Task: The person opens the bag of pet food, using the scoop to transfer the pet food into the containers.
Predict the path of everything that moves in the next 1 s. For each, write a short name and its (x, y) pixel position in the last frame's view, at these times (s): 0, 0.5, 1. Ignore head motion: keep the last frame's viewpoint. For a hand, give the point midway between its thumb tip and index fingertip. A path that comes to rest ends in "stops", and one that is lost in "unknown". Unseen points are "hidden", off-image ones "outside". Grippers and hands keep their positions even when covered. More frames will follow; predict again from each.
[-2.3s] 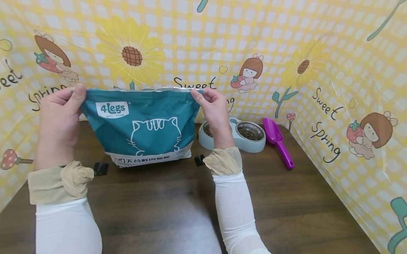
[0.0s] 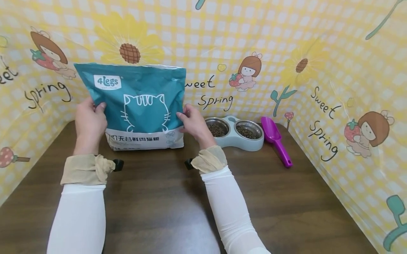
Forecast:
teal pet food bag: (138, 108) (150, 102) hidden
left hand: (97, 100) (109, 96) unknown
right hand: (174, 115) (184, 112) unknown

